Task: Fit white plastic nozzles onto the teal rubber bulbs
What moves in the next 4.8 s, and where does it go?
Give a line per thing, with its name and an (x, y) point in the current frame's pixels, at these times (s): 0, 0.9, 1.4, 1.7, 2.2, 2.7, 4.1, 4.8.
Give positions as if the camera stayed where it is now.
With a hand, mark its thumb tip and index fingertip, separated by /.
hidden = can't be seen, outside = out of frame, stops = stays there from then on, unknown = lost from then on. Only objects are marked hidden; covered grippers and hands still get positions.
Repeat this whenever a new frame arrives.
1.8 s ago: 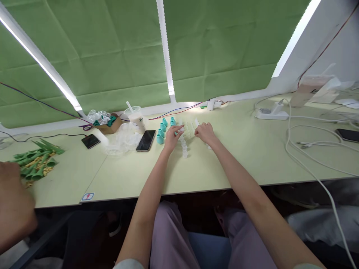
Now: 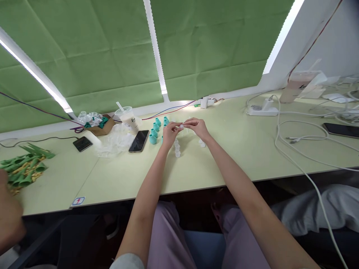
white plastic nozzle: (182, 126) (184, 126) (185, 124) (184, 123) (185, 124) (184, 123) (215, 126) (216, 127)
left hand: (184, 127)/(183, 124) (183, 127)/(183, 123) (184, 125)/(184, 120) (185, 125)/(185, 120) (185, 124)/(185, 121) (185, 124)/(185, 120) (152, 129)/(153, 127) (153, 136)/(148, 133)
right hand: (183, 126)/(184, 125) (185, 126)/(185, 124) (186, 125)/(184, 122) (186, 124)/(184, 122) (185, 124)/(185, 122) (184, 123)/(184, 121) (219, 127)/(214, 126) (185, 136)/(183, 136)

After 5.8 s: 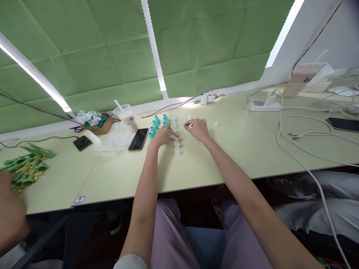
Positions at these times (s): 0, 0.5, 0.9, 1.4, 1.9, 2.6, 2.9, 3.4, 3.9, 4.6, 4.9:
translucent plastic plug: (176, 140) (175, 135) (175, 124) (178, 123) (181, 122) (181, 123) stops
thin clear plastic tube: (188, 126) (187, 124) (181, 124) (181, 123) hidden hidden hidden hidden hidden hidden hidden
left hand: (175, 141)/(177, 137) (176, 135)/(178, 133) (176, 126)/(178, 121) (179, 126)/(180, 121) (181, 123)/(181, 120) (181, 121)/(183, 120) (182, 122)/(181, 121) (182, 122)/(180, 121) (181, 123)/(181, 122) stops
right hand: (185, 126)/(185, 128) (185, 125)/(184, 126) (182, 124)/(181, 125) (183, 123)/(180, 122) (182, 121)/(182, 120) (183, 122)/(182, 120) (180, 125)/(180, 120) (182, 124)/(180, 121) stops

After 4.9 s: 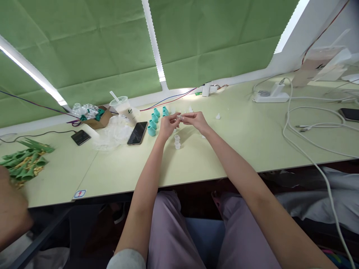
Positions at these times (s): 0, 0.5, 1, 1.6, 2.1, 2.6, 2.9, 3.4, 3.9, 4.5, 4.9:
white plastic nozzle: (218, 116) (218, 116) (218, 116) (218, 116) (194, 107) (184, 116) (185, 118) (186, 121) (186, 115) (189, 113) (189, 112)
translucent plastic plug: (179, 117) (180, 118) (180, 117) (171, 111) (177, 117) (180, 117) (182, 119) (183, 122) (184, 117) (186, 114) (186, 114)
teal rubber bulb: (151, 130) (151, 130) (151, 130) (151, 130) (151, 130) (151, 130) (151, 130) (151, 130) (151, 130) (151, 131) (155, 113)
left hand: (181, 118)/(181, 115) (180, 117)/(183, 113) (182, 118)/(182, 114) (174, 112)/(172, 110) (178, 117)/(180, 114) (181, 117)/(181, 117) (184, 119)/(183, 118) (188, 121)/(187, 121) (185, 116)/(187, 118) (153, 133)/(147, 130) (161, 117)/(154, 115)
right hand: (181, 118)/(180, 116) (182, 117)/(180, 117) (184, 115)/(182, 116) (217, 107)/(220, 102) (196, 108)/(197, 106) (185, 116)/(185, 115) (184, 118)/(185, 117) (186, 122)/(188, 119) (183, 120)/(180, 115) (184, 117)/(185, 115) (188, 114)/(187, 111)

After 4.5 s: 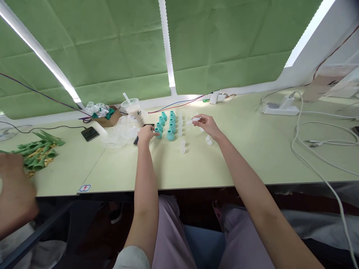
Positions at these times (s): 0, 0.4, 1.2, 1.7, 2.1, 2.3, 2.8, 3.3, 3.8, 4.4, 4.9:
white plastic nozzle: (197, 119) (198, 118) (197, 121) (197, 123) (197, 125) (197, 124) (184, 108) (195, 106) (218, 105) (225, 104) (232, 102)
translucent plastic plug: (194, 120) (194, 119) (194, 122) (193, 124) (194, 126) (191, 123) (183, 114) (193, 113) hidden hidden hidden
teal rubber bulb: (158, 133) (165, 117) (187, 124) (187, 126) (187, 127) (188, 127) (183, 122) (191, 121) (213, 117) (219, 115) (228, 113)
left hand: (160, 135)/(154, 132) (170, 120)/(163, 118) (190, 127)/(188, 123) (192, 127)/(190, 125) (194, 129)/(191, 126) (195, 127)/(192, 125) (180, 115)/(187, 114) (178, 115)/(184, 110) (151, 119)/(157, 119) (150, 121)/(156, 122) (149, 123)/(155, 123)
right hand: (192, 122)/(193, 120) (196, 120)/(195, 117) (193, 123)/(192, 120) (193, 125)/(191, 123) (193, 126)/(192, 124) (193, 126)/(191, 123) (192, 124)/(192, 107) (188, 124)/(188, 119) (209, 117)/(211, 116) (215, 116)/(218, 116) (224, 114)/(228, 112)

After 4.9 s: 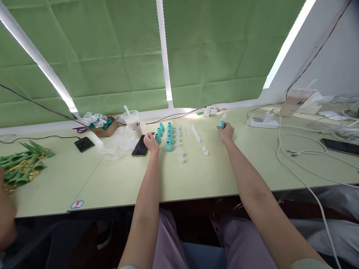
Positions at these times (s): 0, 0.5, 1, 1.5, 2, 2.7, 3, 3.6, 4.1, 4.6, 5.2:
white plastic nozzle: (204, 149) (204, 149) (204, 149) (199, 136) (190, 131) (180, 131) (180, 130) (188, 134) stops
left hand: (149, 134)/(155, 134) (148, 133)/(154, 133) (153, 130)/(159, 131) (182, 132)/(181, 128) (190, 132)/(189, 132) (182, 133)/(179, 131) (182, 132)/(180, 128) (189, 134)/(189, 133) (189, 134)/(189, 132) (187, 133)/(191, 131) (187, 134)/(192, 130)
right hand: (218, 127)/(221, 125) (218, 130)/(226, 123) (200, 148)/(203, 146) (198, 132)/(197, 132) (191, 133)/(191, 133) (193, 137)/(191, 137) (192, 137)/(192, 138) (190, 132)/(191, 132) (190, 132)/(190, 133) (192, 134)/(191, 132) (192, 134)/(190, 132)

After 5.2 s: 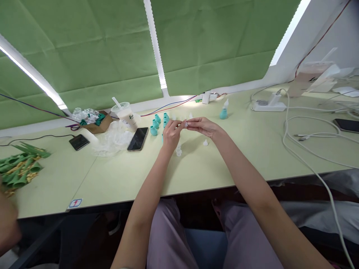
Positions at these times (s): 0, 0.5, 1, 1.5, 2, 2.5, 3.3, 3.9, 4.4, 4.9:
white plastic nozzle: (185, 124) (185, 125) (184, 124) (184, 125) (184, 119) (191, 116) (212, 126) (214, 131) (217, 135) (217, 135)
translucent plastic plug: (178, 147) (178, 147) (178, 147) (178, 147) (178, 147) (178, 147) (178, 147) (178, 147) (178, 141) (176, 129)
left hand: (182, 125)/(187, 120) (183, 127)/(189, 120) (181, 125)/(186, 118) (182, 127)/(188, 123) (181, 120)/(183, 117) (175, 128)/(173, 122) (170, 129)/(169, 127) (181, 143)/(180, 137) (181, 143)/(179, 140) (179, 132)/(178, 128)
right hand: (187, 125)/(185, 122) (188, 125)/(186, 124) (186, 123)/(185, 123) (186, 125)/(186, 124) (186, 119)/(181, 123) (192, 116)/(191, 116) (211, 129)/(211, 127) (199, 124)/(196, 123) (188, 132)/(184, 135) (186, 130)/(183, 132)

